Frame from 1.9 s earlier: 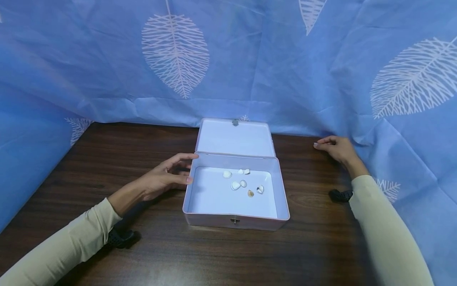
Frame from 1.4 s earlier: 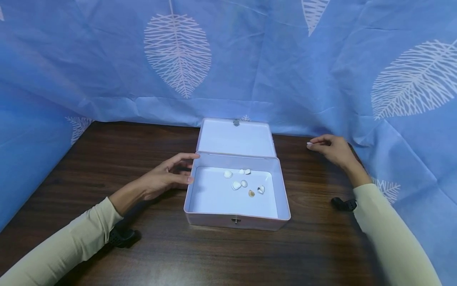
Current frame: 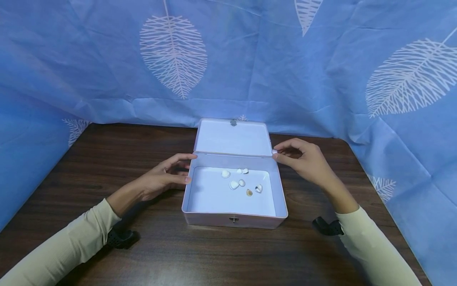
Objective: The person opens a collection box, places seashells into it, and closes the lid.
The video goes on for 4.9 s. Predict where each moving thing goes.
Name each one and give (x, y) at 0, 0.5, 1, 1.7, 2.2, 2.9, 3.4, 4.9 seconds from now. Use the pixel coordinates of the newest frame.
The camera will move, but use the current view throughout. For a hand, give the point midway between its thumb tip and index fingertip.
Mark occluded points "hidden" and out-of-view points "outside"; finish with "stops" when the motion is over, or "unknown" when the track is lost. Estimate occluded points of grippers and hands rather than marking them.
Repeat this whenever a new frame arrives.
small white seashell: (275, 152) (258, 159) (251, 184) stops
pink tin box with hinged lid: (234, 177) (234, 177) (234, 177) (234, 177) (234, 177) (234, 176) (235, 172) (236, 154)
left hand: (199, 167) (199, 168) (199, 167) (194, 146) (200, 133) (203, 130) (203, 125) (201, 110)
right hand: (279, 153) (263, 160) (259, 161) (279, 140) (278, 138) (276, 135) (278, 130) (285, 115)

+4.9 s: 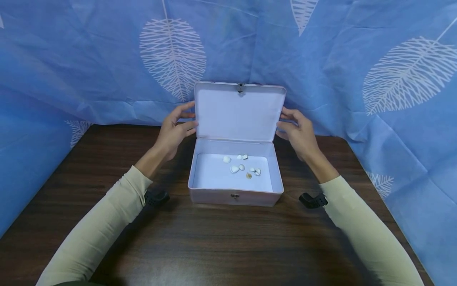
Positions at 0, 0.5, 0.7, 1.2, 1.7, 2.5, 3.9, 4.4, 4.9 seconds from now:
left hand: (201, 111) (201, 114) (201, 117) (195, 128) (192, 139) (190, 146) (205, 157) (218, 161) unknown
right hand: (284, 114) (285, 117) (287, 118) (294, 125) (300, 140) (292, 151) (263, 165) (243, 167) (243, 166)

